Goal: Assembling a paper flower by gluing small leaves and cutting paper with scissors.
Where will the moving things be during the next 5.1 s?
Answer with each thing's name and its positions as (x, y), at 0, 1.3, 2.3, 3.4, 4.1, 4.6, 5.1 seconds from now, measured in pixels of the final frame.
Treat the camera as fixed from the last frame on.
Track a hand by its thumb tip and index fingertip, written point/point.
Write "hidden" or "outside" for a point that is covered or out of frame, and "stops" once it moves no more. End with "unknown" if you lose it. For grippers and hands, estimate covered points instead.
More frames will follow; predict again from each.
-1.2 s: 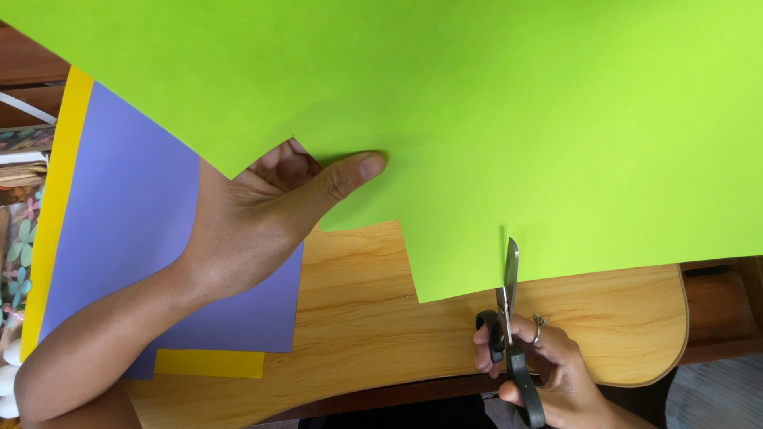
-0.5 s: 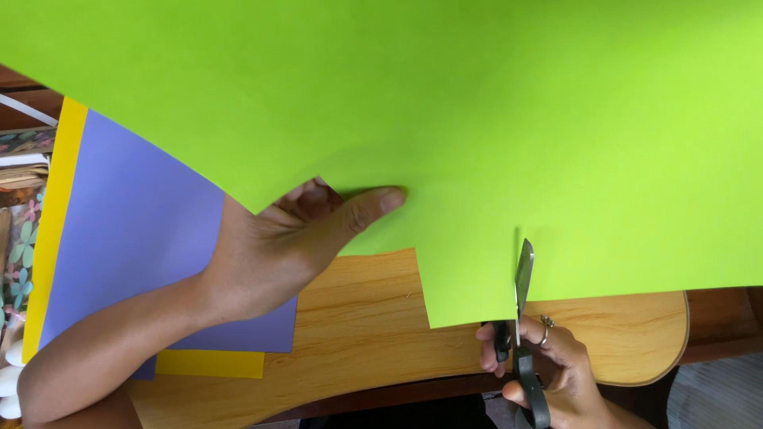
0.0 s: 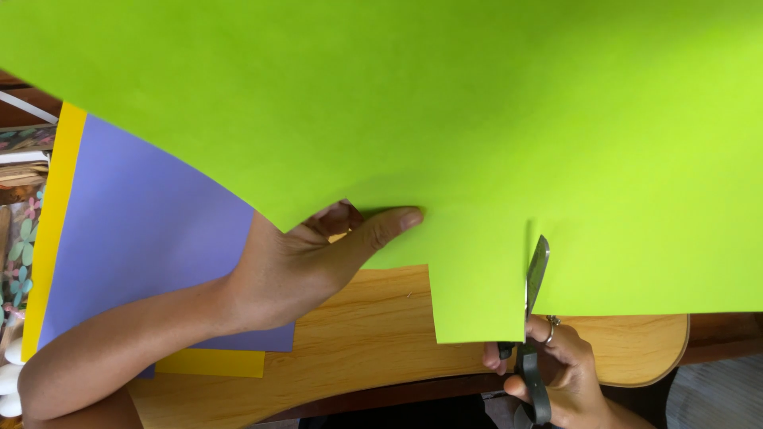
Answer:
large green paper sheet: (501, 149) (506, 167) (503, 193) (480, 178) stops
black-handled scissors: (527, 328) hidden (537, 305) (521, 278) (509, 279) (498, 277) (498, 273)
left hand: (403, 217)/(389, 237) (376, 203)/(384, 153) (391, 227)/(404, 187) (374, 214)/(379, 171) (376, 216)/(380, 170) (378, 220)/(386, 178) (377, 219)/(381, 170)

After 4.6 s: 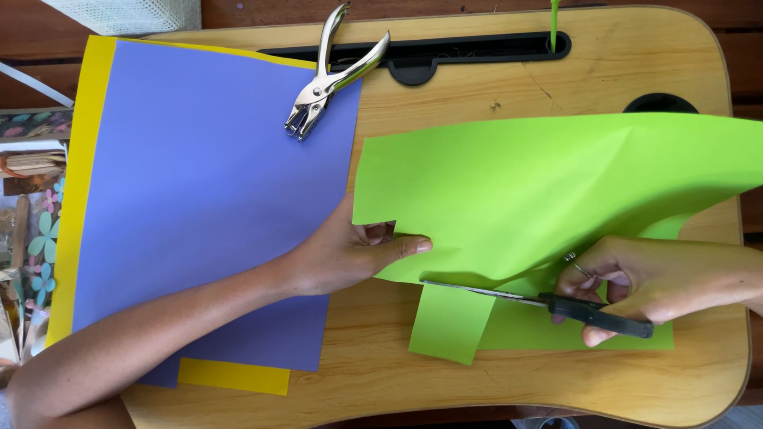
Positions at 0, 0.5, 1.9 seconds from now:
large green paper sheet: (552, 217) (553, 212) (553, 182)
black-handled scissors: (542, 303) (543, 298) (577, 336)
right hand: (580, 345)/(574, 325) (580, 343)/(584, 319) (628, 391)/(592, 341)

